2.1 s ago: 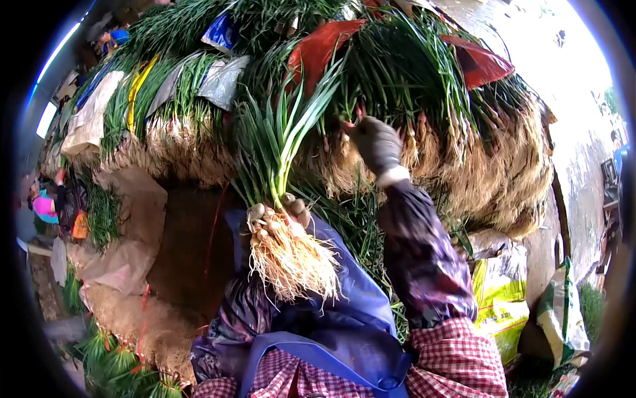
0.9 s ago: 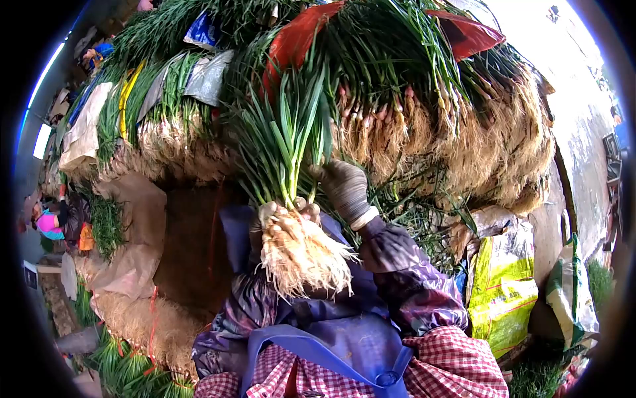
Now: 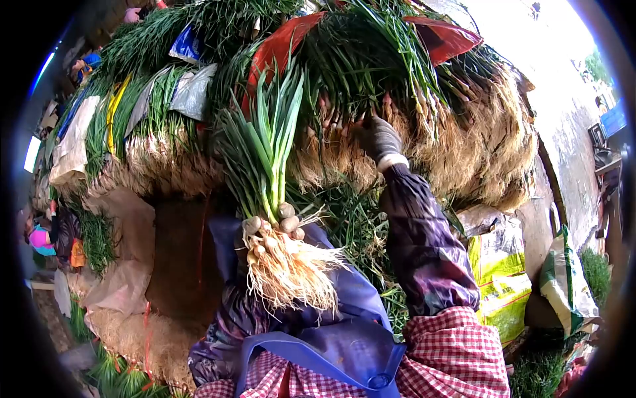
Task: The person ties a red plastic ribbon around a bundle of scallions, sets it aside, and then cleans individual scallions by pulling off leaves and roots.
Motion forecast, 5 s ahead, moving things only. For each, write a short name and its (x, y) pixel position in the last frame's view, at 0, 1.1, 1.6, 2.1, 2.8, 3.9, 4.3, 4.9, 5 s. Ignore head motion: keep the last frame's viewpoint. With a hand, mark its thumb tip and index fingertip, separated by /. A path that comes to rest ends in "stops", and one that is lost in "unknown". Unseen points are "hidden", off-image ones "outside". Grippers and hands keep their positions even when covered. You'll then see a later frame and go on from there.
bunch of scallions: (270, 199) (290, 201) (287, 203) (285, 205) (289, 205) (281, 207) stops
left hand: (250, 216)/(282, 204) (282, 211)/(308, 210) (279, 217)/(303, 215) (274, 216)/(307, 213) (274, 219)/(308, 217) (272, 221)/(297, 221) (278, 224)/(308, 224) (297, 233)/(313, 229) (301, 235)/(313, 229)
right hand: (359, 125)/(365, 124) (348, 199)/(349, 175) (333, 168)/(329, 150) (359, 196)/(358, 186) (320, 192)/(319, 195) (313, 184)/(313, 189) (334, 175)/(337, 173) (305, 176)/(301, 156) (281, 164)/(281, 158)

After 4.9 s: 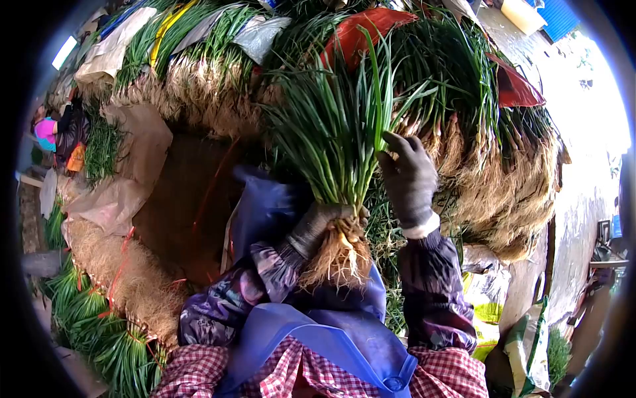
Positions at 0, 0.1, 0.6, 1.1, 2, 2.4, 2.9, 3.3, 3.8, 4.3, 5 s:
bunch of scallions: (341, 177) (337, 176) (313, 186) (315, 187) (233, 191) (122, 213) (139, 183) (185, 192) (184, 189) (195, 193) (195, 193)
left hand: (350, 206)/(361, 208) (356, 209)/(364, 208) (348, 213)/(356, 205) (351, 218)/(354, 212) (240, 207)/(275, 200) (119, 245)/(133, 233) (142, 200)/(151, 196) (204, 217)/(208, 217) (207, 219)/(207, 223) (232, 238)/(228, 234) (330, 153)/(330, 138)
right hand: (379, 155)/(383, 135) (353, 134)/(355, 129) (410, 151)/(410, 142) (438, 134)/(438, 140) (339, 239)/(342, 176) (265, 255)/(264, 252) (373, 181)/(369, 187) (370, 234)/(368, 240) (372, 235)/(370, 238) (387, 226)/(388, 223) (474, 139)/(477, 142)

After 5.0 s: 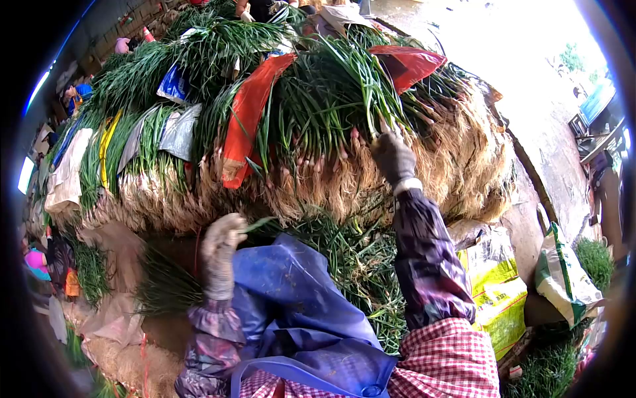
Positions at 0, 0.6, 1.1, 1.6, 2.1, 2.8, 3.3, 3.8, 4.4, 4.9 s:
bunch of scallions: (376, 104) (380, 109) (326, 146) (298, 144) (307, 164) (247, 161) (261, 178) (279, 193) (321, 193) (316, 208)
left hand: (232, 231)/(234, 217) (332, 208)/(339, 204) (316, 172)/(322, 178) (294, 162)/(300, 185) (304, 192)/(309, 202) (238, 184)/(258, 202) (292, 194)/(296, 187) (286, 217)/(299, 222) (335, 208)/(339, 219) (323, 223)/(333, 235)
right hand: (376, 143)/(381, 144) (378, 138)/(388, 144) (333, 186)/(341, 168) (362, 106)/(369, 100) (315, 161)/(320, 167) (324, 247)/(329, 244) (305, 162)/(306, 163) (330, 223)/(331, 217) (346, 224)/(352, 222) (380, 193)/(379, 198)

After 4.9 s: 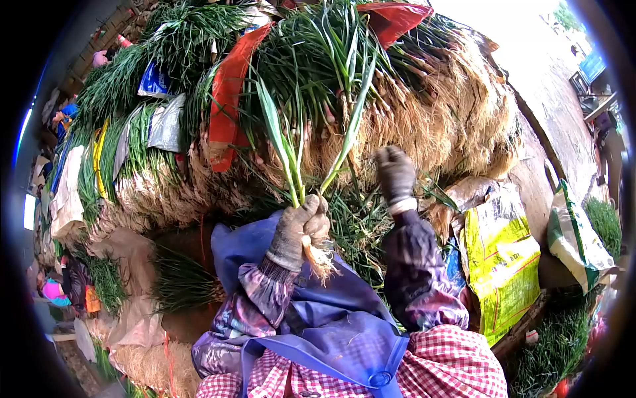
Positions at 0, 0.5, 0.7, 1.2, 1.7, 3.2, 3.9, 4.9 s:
bunch of scallions: (301, 179) (284, 178) (281, 164) (293, 156) (294, 168) (256, 184) (262, 170) (234, 178)
left hand: (311, 195)/(324, 206) (290, 192)/(302, 212) (289, 186)/(299, 194) (311, 174)/(305, 172) (308, 189)/(304, 188) (255, 218)/(267, 217) (289, 190)/(291, 189) (264, 191)/(267, 188)
right hand: (375, 155)/(375, 160) (360, 190)/(354, 189) (351, 152)/(358, 145) (318, 166)/(322, 149) (306, 141)/(314, 143) (343, 165)/(344, 170) (276, 157)/(283, 160) (283, 189)/(293, 189)

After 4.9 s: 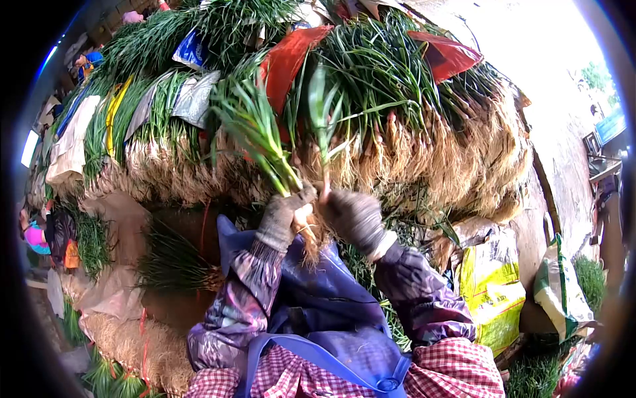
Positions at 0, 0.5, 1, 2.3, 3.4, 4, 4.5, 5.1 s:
bunch of scallions: (280, 174) (295, 185) (285, 182) (299, 197) (294, 189) (301, 189) (285, 190) (311, 196)
left hand: (310, 195)/(312, 192) (316, 214)/(314, 203) (296, 200)/(307, 192) (316, 224)/(312, 219) (315, 204)/(316, 200) (324, 203)/(333, 208) (292, 204)/(303, 206) (328, 222)/(328, 220)
right hand: (329, 197)/(337, 199) (349, 182)/(351, 180) (339, 156)/(350, 160) (338, 206)/(335, 206) (363, 246)/(368, 246) (337, 234)/(342, 232) (342, 216)/(340, 215) (341, 242)/(341, 237)

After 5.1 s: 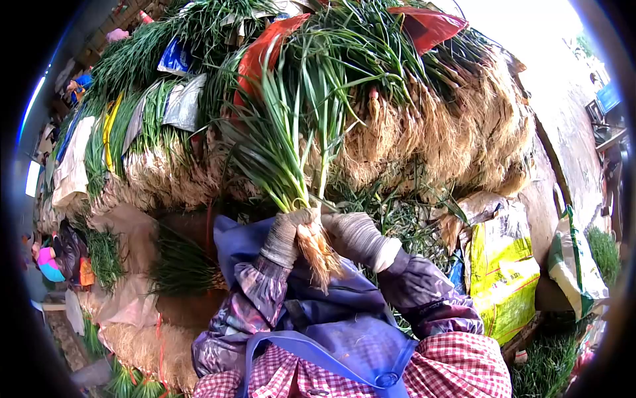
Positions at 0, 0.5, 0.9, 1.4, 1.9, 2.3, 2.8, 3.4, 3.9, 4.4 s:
bunch of scallions: (293, 184) (295, 190) (299, 192) (292, 194) (293, 178) (297, 189) (253, 171) (294, 181) (300, 188) (295, 191)
left hand: (312, 209)/(314, 207) (310, 222)/(316, 220) (310, 216)/(316, 220) (304, 222)/(309, 216) (311, 199)/(315, 198) (317, 213)/(319, 214) (278, 204)/(280, 187) (312, 206)/(320, 206) (316, 214)/(321, 219) (315, 220)/(326, 220)
right hand: (329, 228)/(329, 223) (347, 171)/(340, 174) (350, 169)/(351, 171) (346, 159)/(345, 140) (343, 169)/(338, 176) (321, 190)/(320, 193) (342, 128)/(349, 122) (344, 163)/(344, 162) (337, 167)/(334, 165) (368, 187)/(371, 180)

